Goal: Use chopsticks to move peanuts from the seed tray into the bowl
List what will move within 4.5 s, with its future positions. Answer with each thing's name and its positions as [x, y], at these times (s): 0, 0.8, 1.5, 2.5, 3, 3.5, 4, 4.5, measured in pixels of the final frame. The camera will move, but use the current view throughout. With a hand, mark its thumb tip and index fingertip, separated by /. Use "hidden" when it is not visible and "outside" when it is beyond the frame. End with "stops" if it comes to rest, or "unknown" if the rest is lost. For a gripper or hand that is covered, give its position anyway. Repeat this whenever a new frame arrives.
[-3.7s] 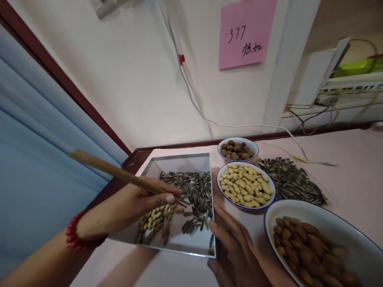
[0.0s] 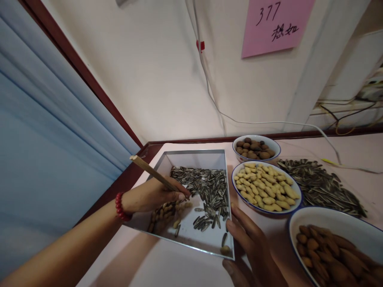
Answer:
pair of wooden chopsticks: [166, 183] [171, 185] [169, 135] [149, 183] [164, 187] [163, 194] [166, 192] [169, 191]
peanut in shell: [187, 205] [188, 205] [226, 167] hidden hidden hidden hidden hidden
left hand: [185, 196]/[190, 196] [191, 198]/[191, 200] [218, 152]/[217, 154] [178, 200]/[182, 196] [184, 201]/[189, 200] [181, 205]/[188, 203] unknown

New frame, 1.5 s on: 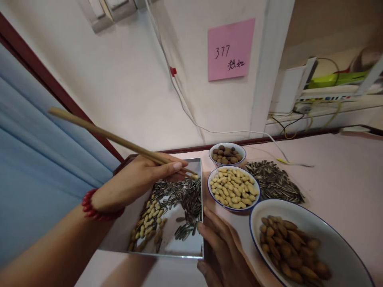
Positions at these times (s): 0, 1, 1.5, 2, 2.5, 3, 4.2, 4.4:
pair of wooden chopsticks: [144, 152] [127, 200] [144, 202] [143, 209] [146, 208] [149, 206] [152, 199] [153, 197]
peanut in shell: hidden [162, 220] [166, 217] [166, 218] [168, 218] stops
left hand: [187, 164]/[189, 165] [157, 213]/[162, 209] [164, 213]/[170, 212] [161, 218]/[169, 215] unknown

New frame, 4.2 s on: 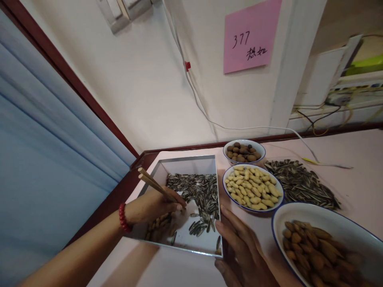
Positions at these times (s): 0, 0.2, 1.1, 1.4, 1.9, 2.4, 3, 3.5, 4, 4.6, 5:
pair of wooden chopsticks: [166, 193] [167, 190] [213, 146] [198, 148] [169, 157] [146, 198] [155, 197] [134, 163] [237, 149] [141, 165] [146, 184]
peanut in shell: [184, 210] [184, 210] [245, 170] hidden hidden hidden hidden hidden hidden hidden hidden
peanut in shell: hidden hidden hidden hidden hidden [173, 209] [175, 209] [188, 184] [271, 176] hidden hidden
left hand: [182, 207]/[186, 208] [185, 202]/[187, 205] [249, 163]/[247, 167] [234, 161]/[236, 161] [211, 168]/[213, 166] [169, 210]/[174, 209] [173, 210]/[178, 210] [181, 181]/[184, 177] [276, 176]/[278, 173] [188, 181]/[191, 176] [168, 196]/[170, 194]
right hand: [224, 250]/[213, 225] [225, 251]/[213, 226] [215, 253]/[212, 222] [217, 253]/[211, 224] [222, 251]/[213, 225] [222, 253]/[215, 225] [223, 252]/[216, 225] [220, 250]/[212, 224] [212, 249]/[209, 219] [222, 251]/[212, 225] [223, 251]/[214, 225]

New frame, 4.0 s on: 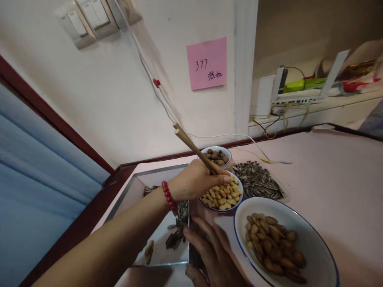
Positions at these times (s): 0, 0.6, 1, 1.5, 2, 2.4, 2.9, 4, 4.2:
pair of wooden chopsticks: [203, 159] [106, 185] [118, 204] [136, 201] [115, 191] [163, 156] [178, 160] [132, 211] [129, 213]
peanut in shell: hidden hidden [144, 220] [147, 219] [147, 206] [205, 179] [209, 179] hidden hidden
left hand: [232, 180]/[236, 177] [157, 195]/[163, 190] [142, 213]/[146, 211] [150, 213]/[153, 214] [148, 200]/[151, 201] [199, 170]/[202, 171] [210, 174]/[212, 173] [151, 219]/[155, 219] [148, 220]/[153, 219]
right hand: [188, 261]/[183, 230] [196, 260]/[185, 235] [198, 260]/[187, 235] [199, 260]/[188, 235] [196, 261]/[185, 236] [189, 266]/[184, 233] [192, 263]/[185, 232] [197, 258]/[186, 236] [198, 258]/[186, 235]

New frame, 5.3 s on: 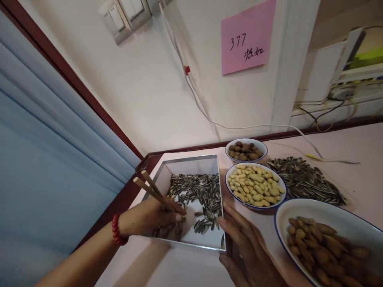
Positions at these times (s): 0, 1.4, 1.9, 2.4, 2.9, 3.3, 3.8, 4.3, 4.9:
pair of wooden chopsticks: [164, 200] [163, 192] [164, 190] [164, 186] [170, 189] [169, 185] [169, 186] [164, 156] [233, 135]
peanut in shell: hidden hidden hidden hidden hidden hidden [182, 203] [201, 185] [258, 167]
left hand: [181, 216]/[185, 213] [180, 203]/[184, 204] [180, 200]/[185, 200] [182, 198]/[183, 200] [186, 199]/[184, 202] [187, 198]/[185, 202] [186, 197]/[183, 203] [197, 170]/[196, 174] [262, 152]/[258, 159]

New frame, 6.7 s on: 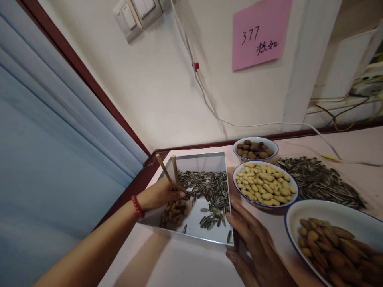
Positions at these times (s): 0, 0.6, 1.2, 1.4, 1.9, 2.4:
pair of wooden chopsticks: [175, 182] [173, 181] [172, 180] [172, 179] [172, 180] [158, 179]

